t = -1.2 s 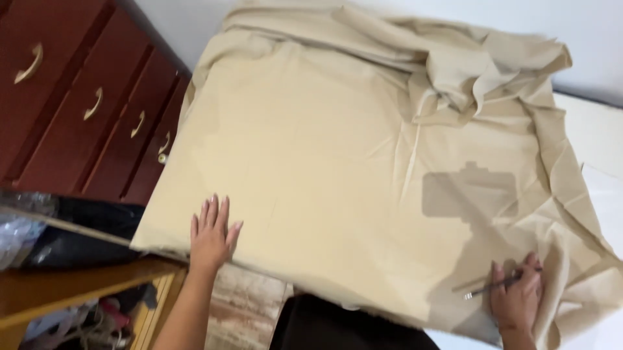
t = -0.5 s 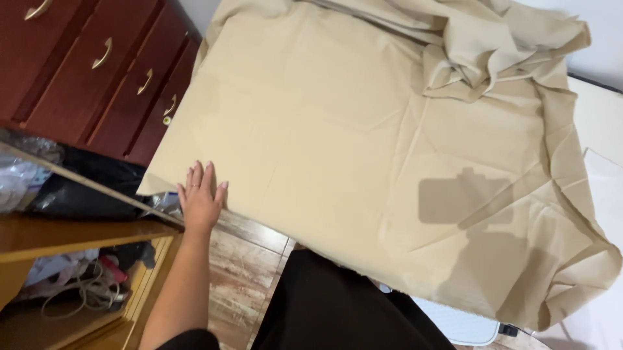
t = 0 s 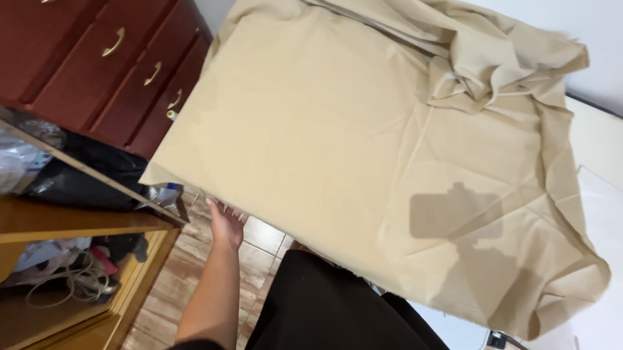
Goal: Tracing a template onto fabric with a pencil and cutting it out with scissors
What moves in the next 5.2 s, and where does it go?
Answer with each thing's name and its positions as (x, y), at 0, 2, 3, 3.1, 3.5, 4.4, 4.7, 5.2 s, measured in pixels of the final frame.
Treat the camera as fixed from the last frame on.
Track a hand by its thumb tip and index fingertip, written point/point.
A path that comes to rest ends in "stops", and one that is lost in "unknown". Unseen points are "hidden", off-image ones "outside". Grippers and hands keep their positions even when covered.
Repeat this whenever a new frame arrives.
beige fabric: (375, 151) (380, 141) (383, 125) (382, 125) (383, 133) stops
black pencil: hidden hidden (530, 109) (531, 108) (531, 162) (491, 259) (481, 233) (482, 275)
white square template: (604, 219) hidden (427, 148) (427, 148) (427, 148) (405, 174) (393, 156) (388, 158)
left hand: (207, 198)/(222, 193) (286, 84)/(288, 67) (331, 22)/(329, 10) (332, 21)/(329, 9) (328, 55)/(333, 34) (234, 133)/(229, 109) (259, 142)/(264, 125) (276, 185)/(277, 155)

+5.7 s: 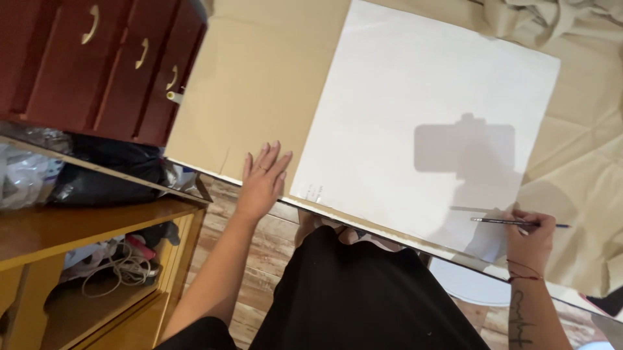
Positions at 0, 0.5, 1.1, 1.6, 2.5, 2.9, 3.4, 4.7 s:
white square template: (428, 126) (422, 128) (419, 129) (419, 131) (405, 126) (408, 125) (409, 121) (413, 124)
left hand: (284, 173)/(291, 153) (293, 186)/(292, 162) (290, 185)/(293, 166) (289, 185)/(293, 168) (343, 222)/(346, 197) (339, 219)/(344, 193) (339, 219)/(346, 194) (341, 213)/(347, 190)

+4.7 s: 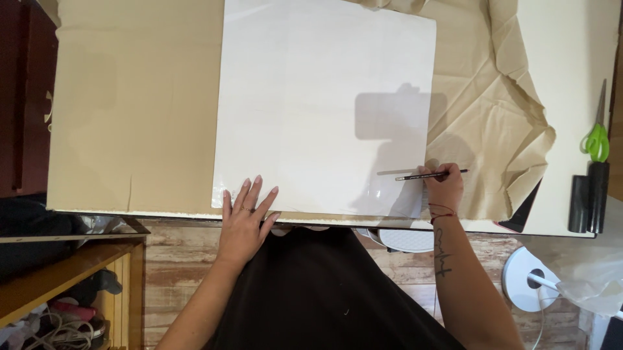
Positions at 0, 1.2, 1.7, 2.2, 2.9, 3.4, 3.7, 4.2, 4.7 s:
white square template: (324, 109) (331, 110) (342, 109) (333, 111) (335, 113) (343, 104) (330, 105) (327, 108) (324, 106)
left hand: (278, 214)/(278, 190) (274, 219)/(275, 198) (251, 198)/(244, 177) (249, 195)/(231, 163) (247, 196)/(234, 167) (184, 173)/(192, 157) (210, 178)/(219, 161) (220, 194)/(222, 159) (221, 192)/(223, 156)
right hand: (420, 169)/(438, 173) (423, 170)/(439, 173) (424, 168)/(442, 170) (421, 170)/(438, 172) (424, 171)/(440, 172) (423, 170)/(439, 170) (423, 170)/(440, 171) (423, 171)/(438, 171) (433, 163)/(440, 168)

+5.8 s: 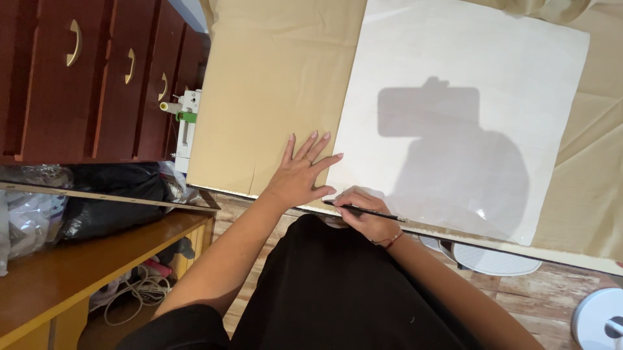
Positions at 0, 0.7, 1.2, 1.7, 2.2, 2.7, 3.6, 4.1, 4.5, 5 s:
black pencil: (364, 211) (382, 217) (431, 232) (486, 245) (523, 256) (528, 250) (535, 256) (584, 271) (603, 275) (545, 255)
left hand: (335, 191)/(340, 158) (333, 195)/(340, 158) (333, 196)/(340, 160) (335, 197)/(342, 159) (337, 194)/(343, 157) (335, 193)/(340, 158) (499, 218)/(513, 199) (503, 233)/(517, 198) (502, 232)/(516, 199) (505, 228)/(515, 196)
right hand: (336, 208)/(336, 206) (352, 211)/(354, 209) (396, 222)/(400, 222) (447, 234)/(450, 232) (483, 242)/(486, 240) (490, 244)/(490, 238) (502, 248)/(502, 241) (545, 259)/(549, 253) (560, 257)/(563, 253) (531, 240)/(534, 230)

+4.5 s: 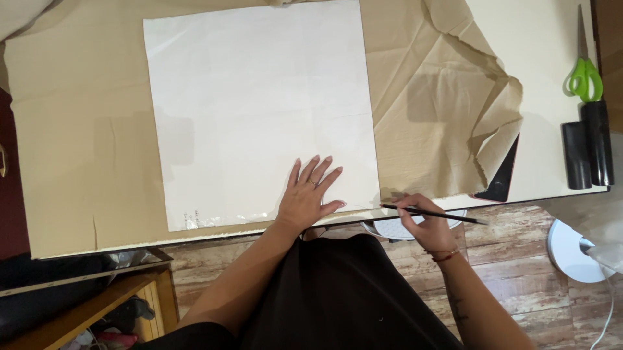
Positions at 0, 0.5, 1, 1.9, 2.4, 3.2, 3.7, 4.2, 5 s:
black pencil: (434, 214) (381, 213) (380, 216) (397, 120) (397, 153) (410, 228) (381, 201) (375, 211) (391, 147)
left hand: (342, 204)/(341, 169) (345, 199)/(343, 166) (368, 161)/(367, 117) (367, 174)/(363, 113) (367, 173)/(362, 113) (367, 172)/(362, 112) (366, 172)/(362, 112) (349, 85)/(354, 76) (350, 47)/(352, 24)
right hand: (398, 210)/(398, 205) (368, 203)/(365, 193) (369, 202)/(366, 194) (380, 108)/(375, 101) (379, 137)/(373, 131) (387, 210)/(381, 204) (374, 202)/(366, 195) (367, 204)/(366, 187) (388, 137)/(385, 140)

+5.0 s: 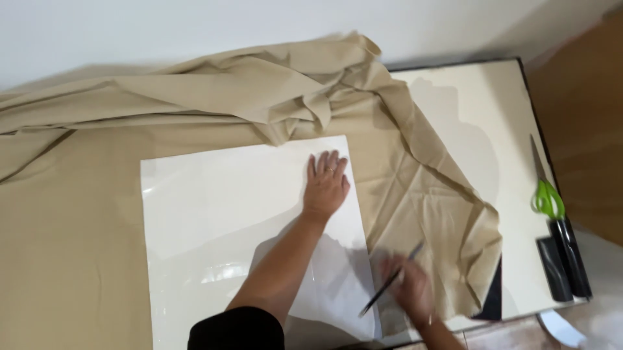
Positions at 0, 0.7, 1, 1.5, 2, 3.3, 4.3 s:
black pencil: (391, 279) (373, 158) (368, 158) (370, 179) (381, 236) (341, 281) (313, 139)
left hand: (344, 177)/(345, 158) (342, 179)/(342, 153) (342, 178)/(342, 152) (342, 178)/(342, 151) (346, 177)/(351, 156) (334, 173)/(331, 154) (298, 180)/(291, 158)
right hand: (387, 267)/(385, 271) (356, 143)/(351, 137) (351, 142)/(349, 135) (354, 164)/(349, 159) (361, 216)/(356, 210) (333, 253)/(340, 250) (276, 127)/(274, 131)

